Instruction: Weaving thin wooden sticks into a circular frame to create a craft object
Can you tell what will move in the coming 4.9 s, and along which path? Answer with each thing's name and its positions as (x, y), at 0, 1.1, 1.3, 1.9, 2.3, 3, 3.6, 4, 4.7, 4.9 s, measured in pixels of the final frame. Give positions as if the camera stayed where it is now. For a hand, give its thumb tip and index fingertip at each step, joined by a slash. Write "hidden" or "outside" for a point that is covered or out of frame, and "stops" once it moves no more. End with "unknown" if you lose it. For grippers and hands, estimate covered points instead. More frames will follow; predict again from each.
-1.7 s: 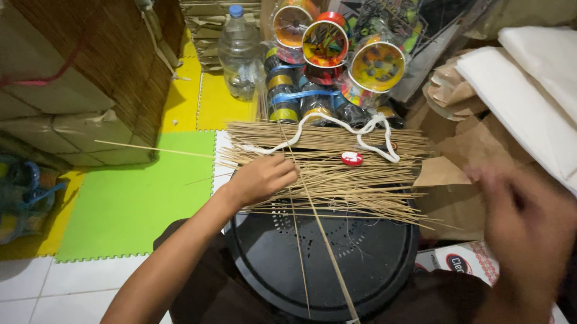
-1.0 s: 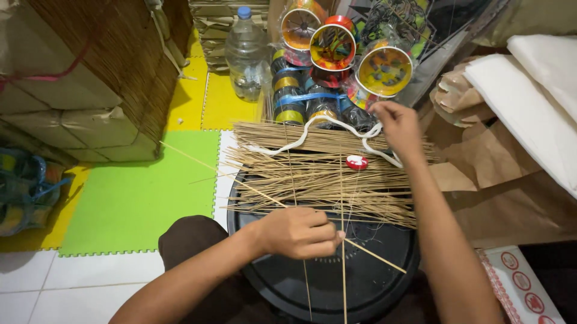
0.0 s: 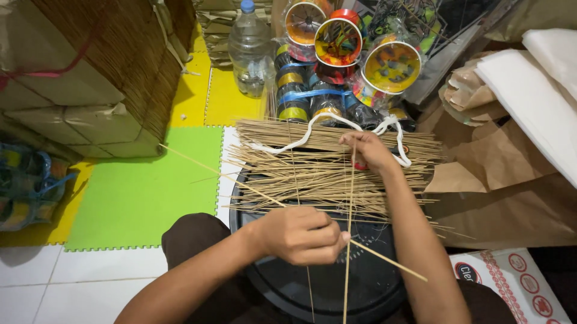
crossed thin bamboo stick frame: (349, 239) (333, 190) (333, 189) (333, 184) (310, 142) (284, 131) (330, 201) (347, 228) (351, 252) (349, 245)
left hand: (347, 237)/(335, 242) (326, 191)/(324, 192) (327, 189)/(324, 191) (328, 180)/(325, 185) (301, 140)/(305, 136) (266, 129)/(274, 128) (326, 197)/(318, 202) (343, 227)/(336, 232) (345, 245)/(336, 254) (347, 241)/(332, 245)
right hand: (345, 136)/(338, 144) (330, 210)/(322, 207) (325, 208)/(316, 212) (330, 200)/(317, 204) (330, 204)/(315, 198) (409, 244)/(389, 242) (492, 57)/(473, 49) (377, 96)/(369, 87) (356, 117)/(349, 119) (340, 137)/(336, 143)

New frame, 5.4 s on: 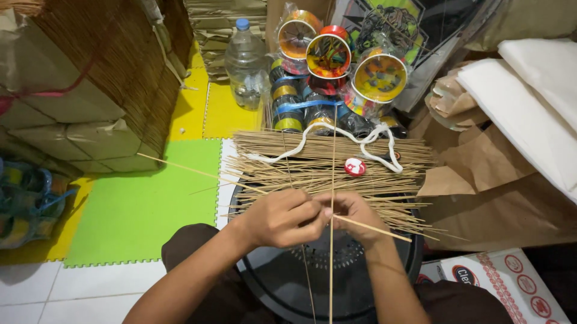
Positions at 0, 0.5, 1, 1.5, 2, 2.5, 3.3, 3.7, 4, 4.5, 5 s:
crossed thin bamboo stick frame: (332, 215) (325, 202) (314, 171) (281, 144) (295, 159) (346, 254) (351, 235) (347, 219) (336, 196) (332, 191) (320, 154)
left hand: (324, 213)/(323, 217) (320, 211)/(317, 207) (311, 172)/(307, 177) (269, 145)/(272, 147) (282, 162)/(289, 165) (344, 251)/(325, 260) (345, 232)/(336, 240) (342, 217)/(337, 220) (325, 203)/(332, 201) (321, 190)/(331, 189) (315, 158)/(318, 158)
right hand: (324, 216)/(311, 195) (323, 217)/(312, 217) (320, 211)/(307, 213) (357, 242)/(342, 247) (490, 226)/(472, 231) (437, 99)/(428, 107) (350, 151)/(349, 143) (353, 234)/(322, 192) (344, 203)/(333, 198) (340, 201)/(331, 197) (326, 177)/(314, 172)

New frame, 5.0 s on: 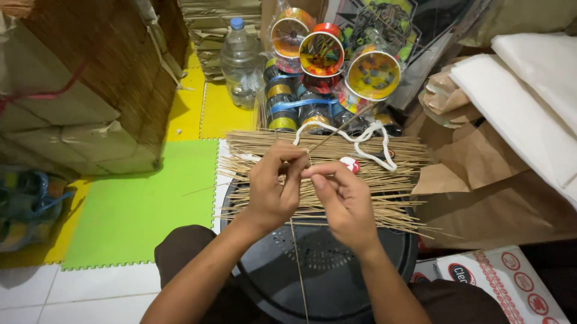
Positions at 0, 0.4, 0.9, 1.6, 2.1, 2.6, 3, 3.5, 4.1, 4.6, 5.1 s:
crossed thin bamboo stick frame: (307, 153) (314, 146) (297, 132) (313, 178) (323, 183) stops
left hand: (302, 157)/(306, 157) (308, 153)/(310, 149) (297, 137)/(300, 135) (311, 180)/(312, 179) (324, 188)/(325, 189) (325, 190)/(326, 191) (327, 191)/(328, 191) (324, 190)/(326, 191) (324, 188)/(326, 188) (324, 189)/(325, 192) (321, 186)/(326, 186)
right hand: (314, 176)/(301, 171) (321, 172)/(309, 165) (315, 185)/(300, 168) (324, 187)/(320, 176) (327, 183)/(323, 179) (331, 185)/(323, 184) (332, 184)/(323, 181) (327, 186)/(324, 184) (331, 186)/(326, 184) (327, 190)/(330, 196) (330, 186)/(327, 188)

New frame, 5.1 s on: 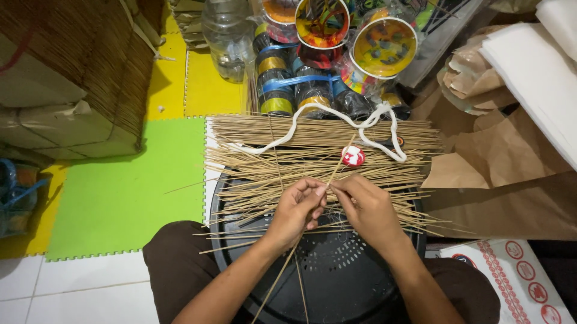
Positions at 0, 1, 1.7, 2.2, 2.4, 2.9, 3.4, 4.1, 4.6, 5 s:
right hand: (333, 189)/(330, 191) (339, 186)/(331, 184) (331, 190)/(328, 190) (333, 191)/(336, 199) (333, 190)/(339, 200) (331, 186)/(329, 187) (330, 189)/(334, 194) (330, 190)/(327, 190) stops

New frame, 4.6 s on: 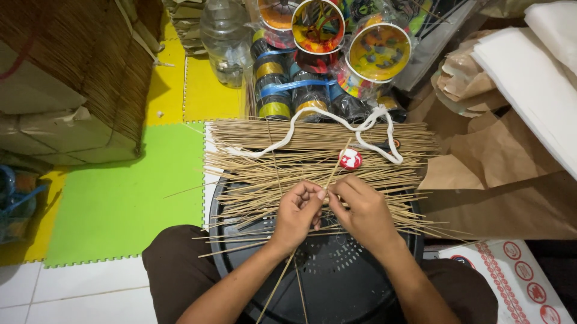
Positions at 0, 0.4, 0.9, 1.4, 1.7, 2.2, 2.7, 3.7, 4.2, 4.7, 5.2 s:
crossed thin bamboo stick frame: (325, 190) (323, 190) (323, 190) (322, 190) (322, 190) (322, 191) (323, 190) (317, 187) (315, 185) stops
right hand: (328, 192)/(327, 194) (328, 190)/(325, 190) (326, 191)/(324, 191) (326, 191)/(322, 189) (327, 191)/(322, 190) (328, 191)/(323, 191) (330, 190)/(325, 188) (329, 193)/(333, 187) (318, 198)/(313, 179) (323, 189)/(316, 187) (326, 188)/(318, 184)

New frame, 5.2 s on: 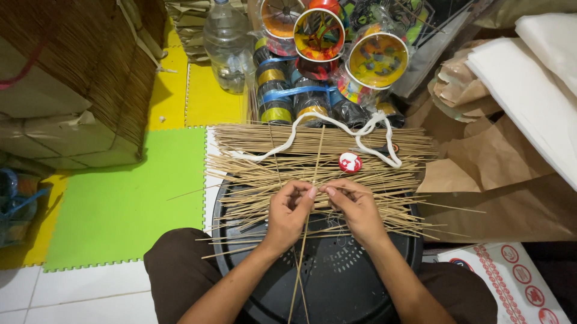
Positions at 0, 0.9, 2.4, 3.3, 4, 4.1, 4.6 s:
crossed thin bamboo stick frame: (314, 186) (305, 180) (283, 161) (295, 171) (286, 166) (288, 167) (316, 197)
left hand: (314, 191)/(316, 189) (306, 182)/(307, 180) (282, 166)/(285, 165) (295, 174)/(295, 179) (287, 168)/(286, 172) (289, 170)/(289, 175) (317, 200)/(316, 204)
right hand: (327, 190)/(319, 186) (318, 193)/(311, 193) (395, 190)/(388, 185) (425, 171)/(418, 171) (422, 182)/(419, 178) (422, 180)/(420, 176) (424, 180)/(420, 171)

